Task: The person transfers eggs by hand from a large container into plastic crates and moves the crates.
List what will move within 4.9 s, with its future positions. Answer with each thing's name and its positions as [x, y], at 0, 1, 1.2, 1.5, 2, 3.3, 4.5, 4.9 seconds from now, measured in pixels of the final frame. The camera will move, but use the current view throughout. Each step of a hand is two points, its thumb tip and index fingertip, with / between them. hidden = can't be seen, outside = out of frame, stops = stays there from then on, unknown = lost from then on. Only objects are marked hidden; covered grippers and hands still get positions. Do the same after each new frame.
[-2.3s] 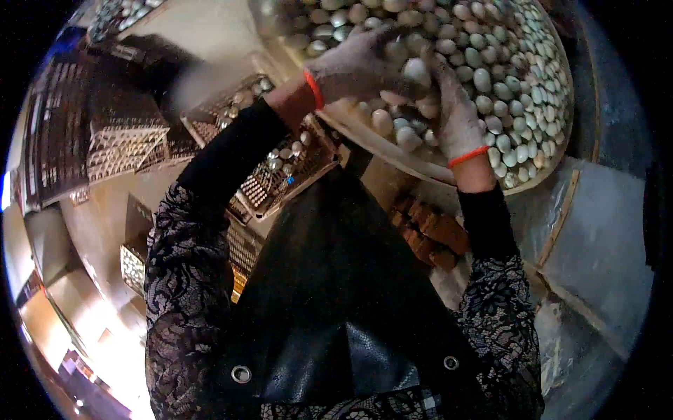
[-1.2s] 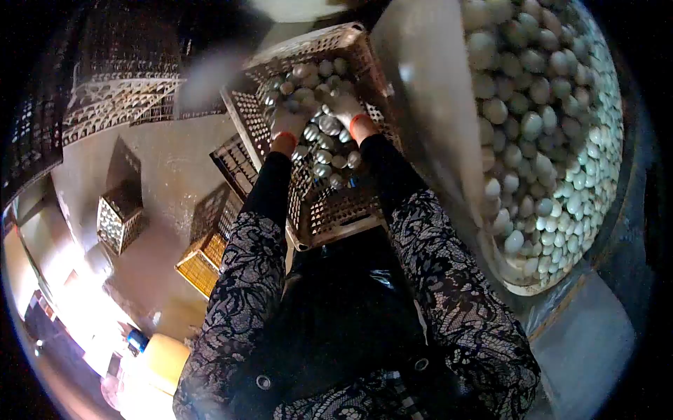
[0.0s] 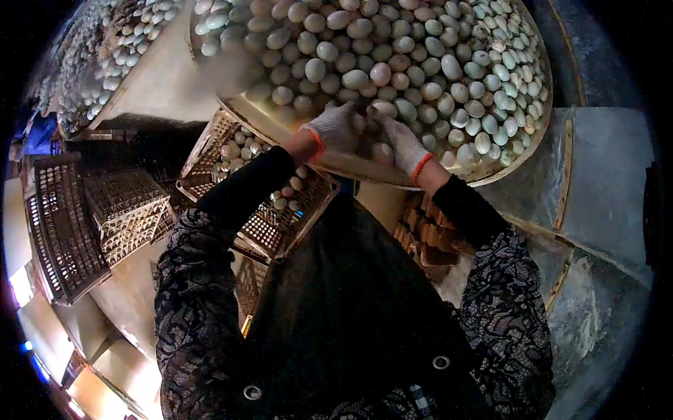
handful of pale eggs: [372, 128] [362, 118] [355, 107] [345, 106] [230, 106] hidden hidden hidden
handful of pale eggs: hidden hidden hidden hidden hidden hidden [373, 122] [339, 95]
left hand: [362, 151]/[360, 108] [362, 106]/[357, 99] [357, 96]/[351, 91] [349, 94]/[345, 86] [219, 92]/[219, 75] [216, 157]/[208, 151] [376, 130]/[367, 95] [345, 115]/[321, 59]
right hand: [377, 122]/[367, 115] [373, 94]/[360, 94] [376, 73]/[356, 84] [358, 77]/[342, 84] [235, 108]/[224, 79] [236, 181]/[230, 171] [389, 109]/[377, 112] [358, 82]/[351, 75]

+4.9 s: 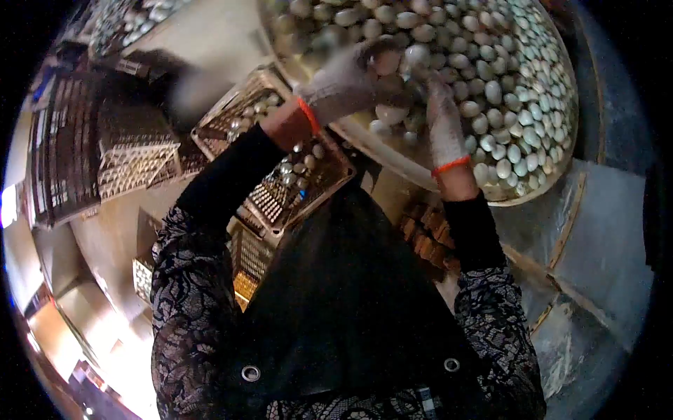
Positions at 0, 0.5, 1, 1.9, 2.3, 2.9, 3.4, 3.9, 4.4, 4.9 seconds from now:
handful of pale eggs: [396, 83] [239, 139] [270, 161] hidden hidden hidden hidden hidden hidden hidden
handful of pale eggs: hidden hidden hidden [399, 128] [406, 116] [371, 68] [283, 147] [302, 148] hidden hidden
left hand: [402, 100]/[391, 47] [242, 138]/[232, 131] [276, 176]/[266, 172] [373, 142]/[386, 98] [402, 131]/[404, 90] [379, 82]/[376, 38] [290, 154]/[280, 126] [305, 142]/[303, 127] [358, 117]/[364, 89] [410, 132]/[407, 95]
right hand: [418, 77]/[407, 71] [247, 123]/[245, 129] [265, 168]/[268, 160] [427, 138]/[417, 128] [409, 113]/[403, 107] [370, 75]/[366, 51] [284, 132]/[280, 134] [311, 134]/[312, 134] [417, 144]/[414, 128] [416, 115]/[413, 109]

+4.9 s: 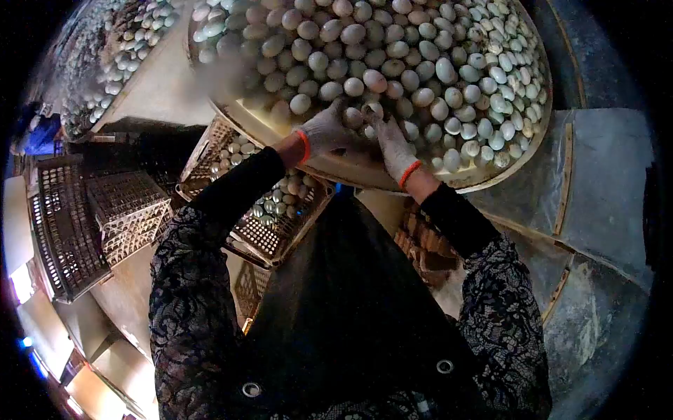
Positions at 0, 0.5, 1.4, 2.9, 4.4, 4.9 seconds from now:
handful of pale eggs: [363, 121] [362, 111] [306, 83] hidden hidden hidden
left hand: [365, 142]/[356, 102] [363, 130]/[354, 94] [307, 110]/[289, 64] [216, 159]/[205, 151] [365, 137]/[356, 104] [369, 145]/[359, 90]
right hand: [371, 120]/[369, 113] [372, 108]/[365, 113] [310, 90]/[318, 72] [231, 170]/[233, 159] [363, 99]/[345, 106] [379, 95]/[366, 99]

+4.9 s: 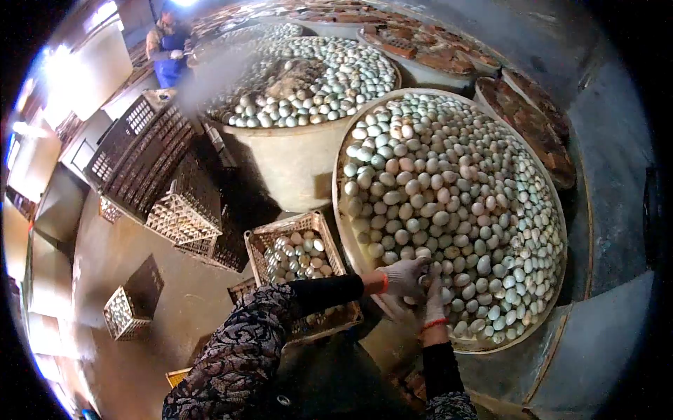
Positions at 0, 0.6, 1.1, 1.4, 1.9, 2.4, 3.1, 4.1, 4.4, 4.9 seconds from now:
handful of pale eggs: [424, 278] [319, 243] [277, 249] [276, 255] hidden hidden hidden hidden hidden hidden
handful of pale eggs: hidden hidden hidden hidden hidden hidden [405, 266] [432, 265] [408, 232] [301, 251]
left hand: [419, 294]/[429, 257] [327, 262]/[316, 220] [286, 257]/[272, 243] [285, 259]/[280, 249] [286, 267]/[281, 263] [385, 266]/[392, 242] [408, 272]/[406, 248] [436, 263]/[430, 237] [410, 231]/[398, 204] [306, 246]/[297, 236]
right hand: [439, 266]/[427, 266] [322, 232]/[321, 229] [276, 249]/[272, 247] [273, 250]/[272, 248] [292, 270]/[290, 260] [430, 302]/[430, 291] [422, 261]/[405, 259] [450, 260]/[437, 256] [425, 222]/[408, 218] [311, 236]/[300, 238]

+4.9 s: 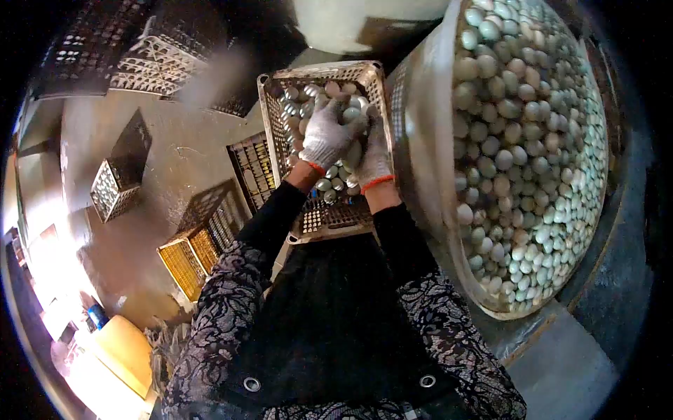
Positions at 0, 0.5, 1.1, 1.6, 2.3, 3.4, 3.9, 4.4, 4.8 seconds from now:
handful of pale eggs: hidden hidden hidden hidden [483, 207] [526, 224] [349, 182] [323, 183] hidden
left hand: [365, 120]/[350, 99] [367, 118]/[361, 105] [360, 112]/[351, 100] [482, 219]/[498, 195] [476, 223]/[484, 195] [526, 250]/[539, 198] [361, 212]/[338, 153] [324, 200]/[319, 182] [316, 196]/[306, 189]
right hand: [376, 107]/[352, 102] [368, 119]/[356, 116] [357, 145]/[355, 144] [505, 259]/[505, 245] [494, 212]/[481, 200] [541, 225]/[526, 200] [355, 174]/[347, 159] [318, 185]/[327, 181] [325, 194]/[328, 186]

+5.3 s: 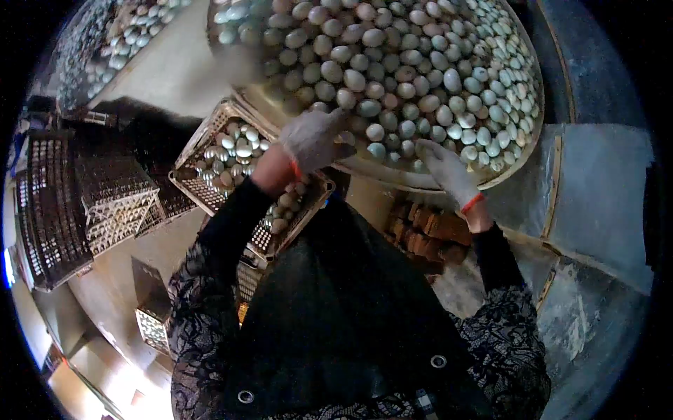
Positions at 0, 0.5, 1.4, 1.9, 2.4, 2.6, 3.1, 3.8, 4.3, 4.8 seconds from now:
handful of pale eggs: hidden [374, 131] [379, 126] [378, 115] [382, 90] [356, 78] [237, 196] [284, 193] hidden hidden
left hand: [345, 142]/[347, 115] [368, 149]/[363, 112] [396, 118]/[380, 113] [390, 102]/[368, 100] [392, 76]/[369, 67] [359, 72]/[338, 57] [236, 189]/[236, 183] [283, 188]/[276, 188] [271, 159]/[267, 141] [357, 155]/[357, 106]
right hand: [419, 150]/[417, 140] [378, 131]/[382, 114] [387, 111]/[373, 108] [390, 100]/[375, 104] [386, 86]/[380, 75] [356, 85]/[357, 56] [240, 176]/[239, 172] [289, 183]/[296, 184] [322, 181]/[319, 173] [383, 133]/[381, 124]

